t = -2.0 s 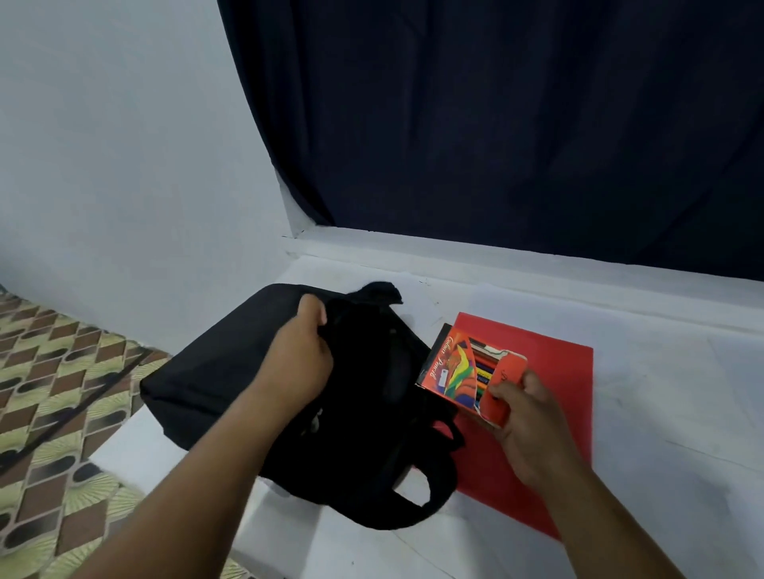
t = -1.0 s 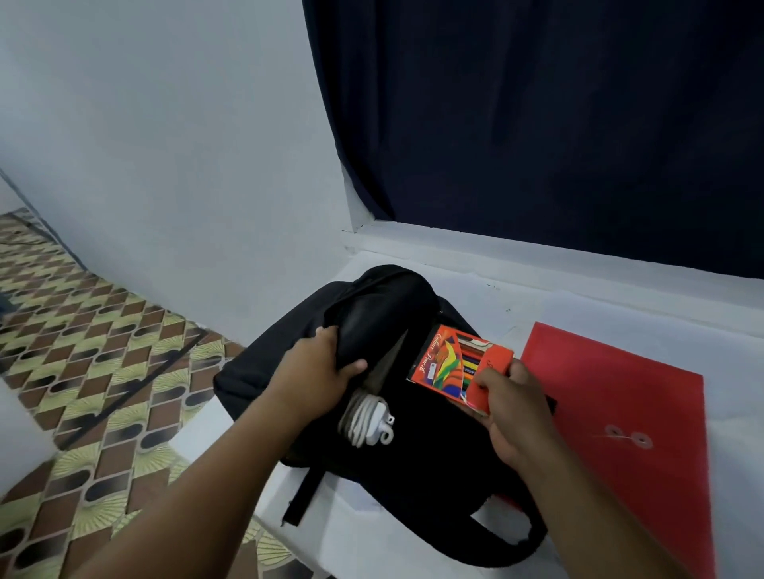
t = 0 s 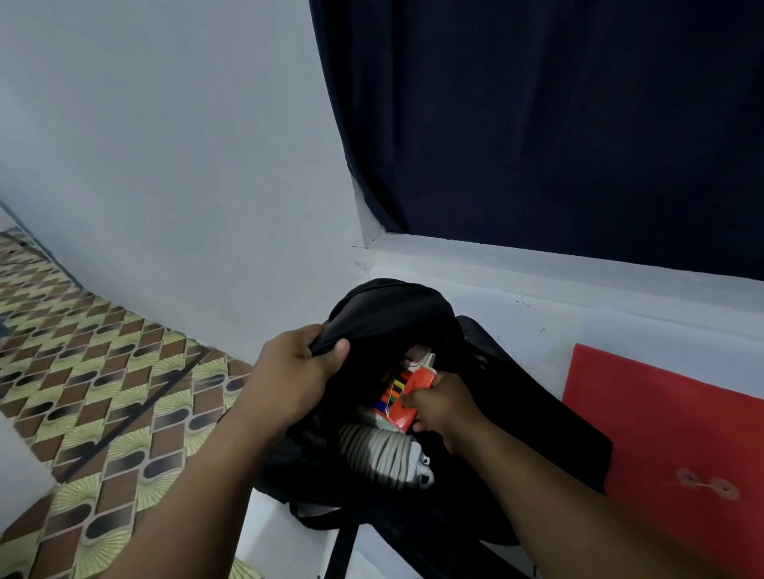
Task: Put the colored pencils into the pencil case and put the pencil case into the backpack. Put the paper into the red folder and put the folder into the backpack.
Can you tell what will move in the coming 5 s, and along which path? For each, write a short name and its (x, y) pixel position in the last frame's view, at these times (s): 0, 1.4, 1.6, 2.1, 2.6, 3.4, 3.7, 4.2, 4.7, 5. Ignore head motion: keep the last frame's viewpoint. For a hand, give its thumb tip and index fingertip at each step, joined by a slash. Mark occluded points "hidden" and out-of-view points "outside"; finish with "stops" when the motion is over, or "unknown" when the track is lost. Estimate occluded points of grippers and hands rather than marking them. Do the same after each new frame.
black backpack: (406, 424) (406, 424) (404, 420) (401, 420) (375, 425) (568, 444) stops
orange colored pencil box: (403, 394) (396, 398) (392, 401) (376, 416) hidden hidden hidden hidden hidden hidden
left hand: (341, 341)/(339, 355) (352, 347)/(351, 298) (352, 345)/(350, 297) (361, 358)/(356, 308) (518, 451)/(504, 412) outside outside outside outside outside
right hand: (405, 403)/(407, 399) (397, 391)/(399, 377) (394, 394)/(392, 376) (383, 400)/(402, 380) (580, 444)/(583, 438) outside outside outside outside outside

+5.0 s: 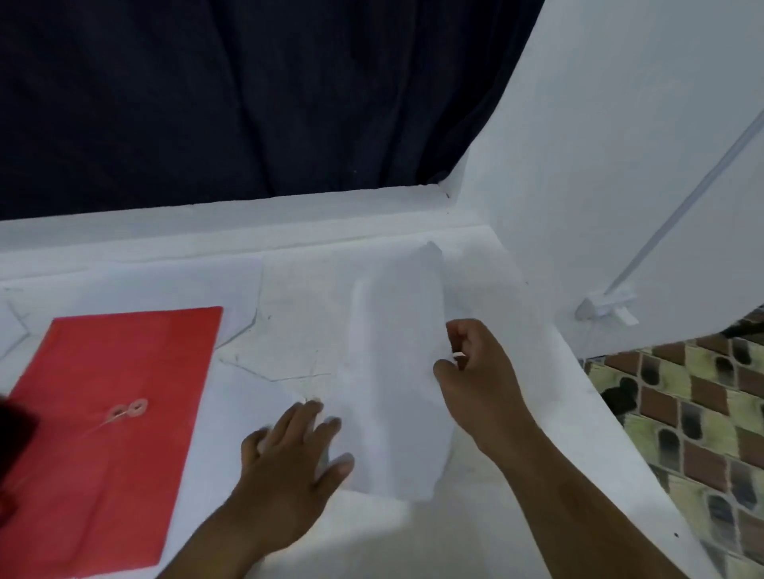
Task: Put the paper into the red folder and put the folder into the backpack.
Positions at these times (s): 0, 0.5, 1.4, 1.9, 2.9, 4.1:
white paper sheet: (394, 376) (392, 297) (410, 323) (428, 342) (390, 357) (400, 340)
white paper sheet: (460, 293) hidden hidden (439, 333) (390, 335) (400, 332)
left hand: (351, 455)/(341, 413) (357, 330)/(338, 350) (378, 331)/(346, 317) (391, 347)/(365, 346) (333, 390)/(299, 371) (336, 391)/(317, 377)
right hand: (440, 363)/(435, 335) (459, 292)/(445, 274) (447, 308)/(459, 276) (483, 351)/(465, 326) (446, 384)/(481, 363) (461, 379)/(477, 362)

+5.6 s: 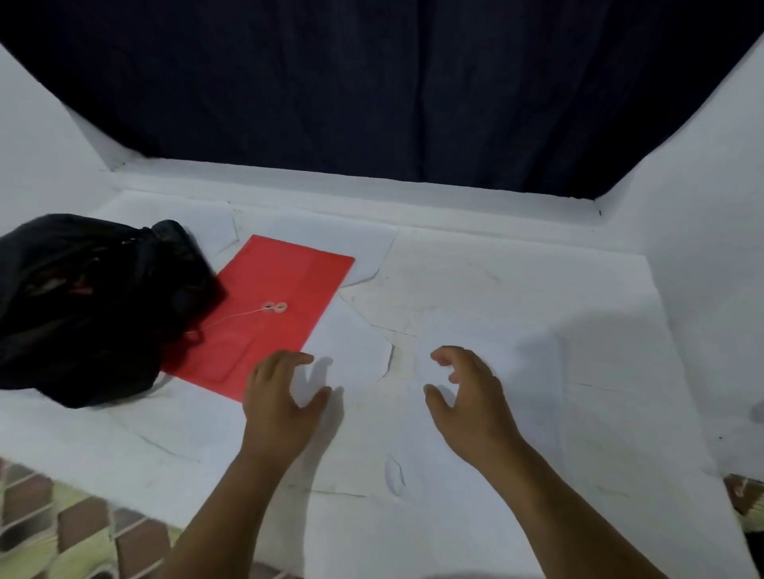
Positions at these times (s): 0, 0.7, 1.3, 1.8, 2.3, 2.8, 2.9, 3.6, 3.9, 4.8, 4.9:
red folder: (265, 316) (253, 284) (247, 311) (252, 320) (252, 320) (252, 320) (252, 320) (252, 320) (255, 307) (235, 293) (237, 295)
white paper sheet: (340, 358) (340, 358) (324, 369) (423, 360) (471, 424) (480, 423) (480, 422) (480, 398) stops
white paper sheet: (328, 242) (328, 242) (328, 242) (328, 242) (328, 242) (328, 242) (328, 242) (328, 242) (328, 242) (344, 252) (354, 252)
left hand: (329, 389)/(312, 366) (203, 322)/(201, 351) (261, 358)/(267, 297) (362, 319)/(332, 331) (419, 384)/(411, 378) (429, 382)/(422, 356) (430, 387)/(425, 362) (355, 344)/(359, 321) (310, 338)/(284, 292) (234, 279)/(223, 291) (243, 281)/(231, 295)
right hand: (426, 385)/(429, 356) (344, 370)/(365, 338) (369, 314)/(357, 294) (476, 345)/(523, 316) (545, 430)/(553, 392) (553, 434)/(558, 406) (554, 434)/(558, 413) (444, 354)/(444, 343) (361, 310)/(365, 300) (365, 266)/(367, 261) (379, 267)/(376, 263)

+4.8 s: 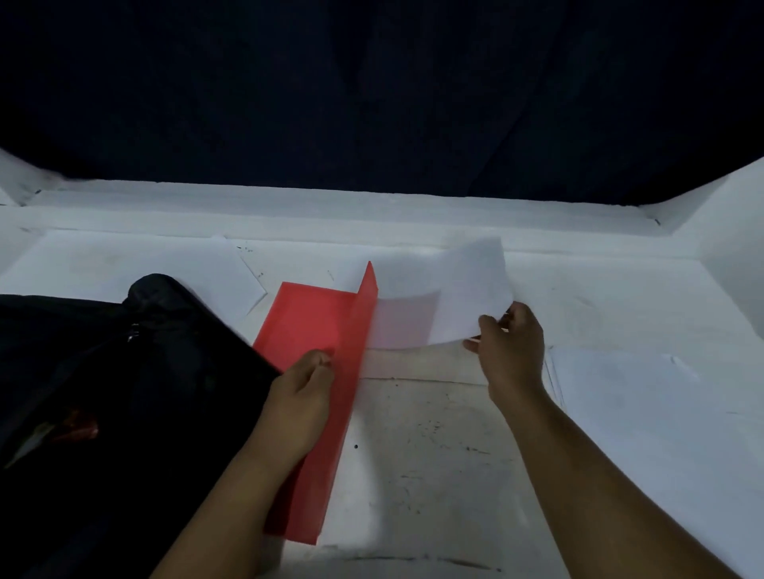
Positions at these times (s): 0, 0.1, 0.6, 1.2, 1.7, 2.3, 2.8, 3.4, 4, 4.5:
black backpack: (113, 430) (113, 430) (113, 430) (113, 430) (113, 430) (113, 430) (113, 430) (113, 430) outside outside
red folder: (320, 382) (323, 384) (342, 410) stops
white paper sheet: (430, 298) (453, 299) (642, 344) (636, 423) (624, 470) (610, 463) (587, 407) stops
white paper sheet: outside outside outside outside outside outside outside outside outside (34, 531)
left hand: (325, 368)/(321, 391) (342, 368)/(336, 394) (510, 399)/(484, 357) (620, 430)/(613, 453) (641, 496)/(592, 456) (633, 507)/(606, 460) (495, 519)/(473, 482) outside/(109, 516) outside outside
right hand: (487, 321)/(488, 313) (521, 324)/(516, 320) outside outside (759, 480)/(757, 439) (746, 476)/(740, 441) (633, 473)/(633, 448) (282, 554)/(271, 527) (206, 531)/(203, 502) outside

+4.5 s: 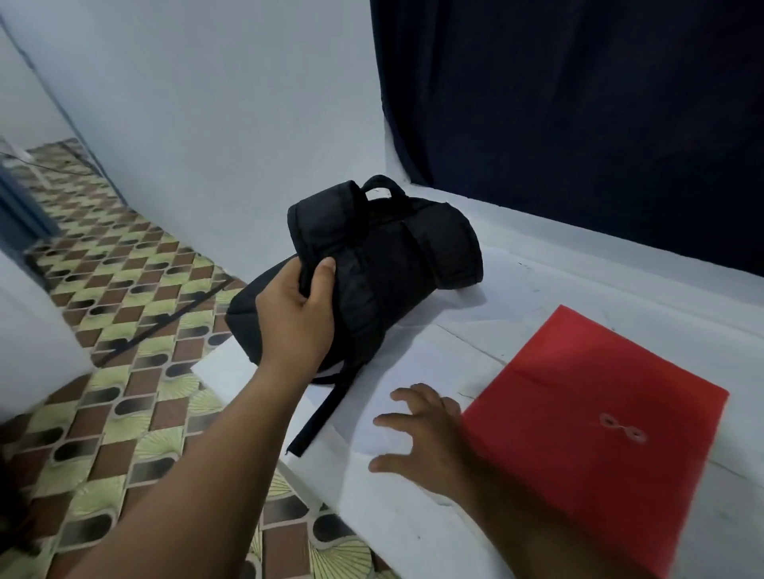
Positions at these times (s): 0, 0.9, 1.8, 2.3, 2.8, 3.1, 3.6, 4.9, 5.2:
black backpack: (352, 275) (361, 337) (619, 426) stops
white paper sheet: (400, 388) (493, 437) outside outside outside outside outside outside outside
left hand: (323, 258)/(323, 288) (424, 353)/(428, 355) (720, 500)/(694, 436) outside outside outside outside outside outside
right hand: (370, 463)/(374, 419) (630, 438)/(617, 428) outside outside outside outside outside outside outside

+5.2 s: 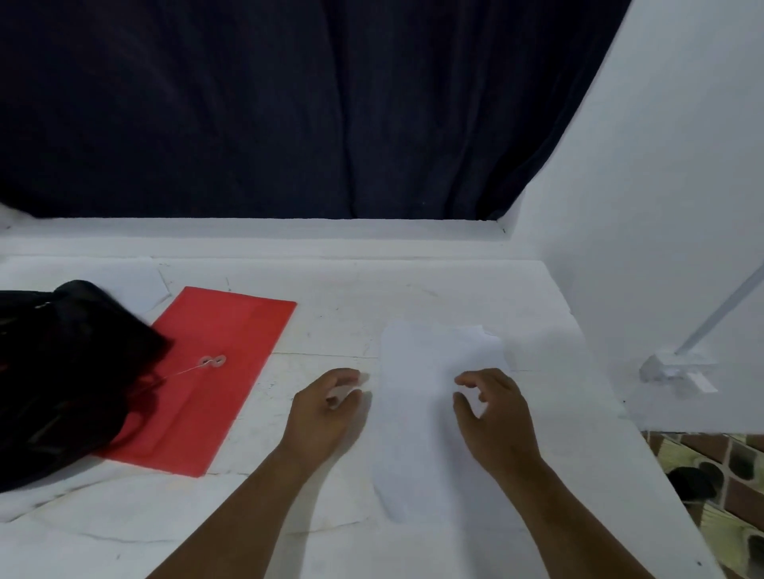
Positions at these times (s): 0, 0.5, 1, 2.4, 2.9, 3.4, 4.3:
black backpack: (66, 380) (66, 380) (66, 380) (62, 396) (86, 391) stops
white paper sheet: (113, 281) (113, 281) (113, 281) (123, 213) (225, 277) (399, 358) (456, 424)
left hand: (357, 393)/(362, 378) (127, 309)/(133, 292) (44, 261)/(52, 249) (43, 289)/(36, 275) (175, 280)/(172, 238) (334, 375)/(341, 375) (402, 450)/(386, 409)
right hand: (458, 399)/(455, 384) (236, 341)/(233, 322) (130, 299)/(138, 280) (179, 228)/(184, 226) (302, 256)/(296, 252) (441, 384)/(458, 357) (506, 422)/(511, 401)

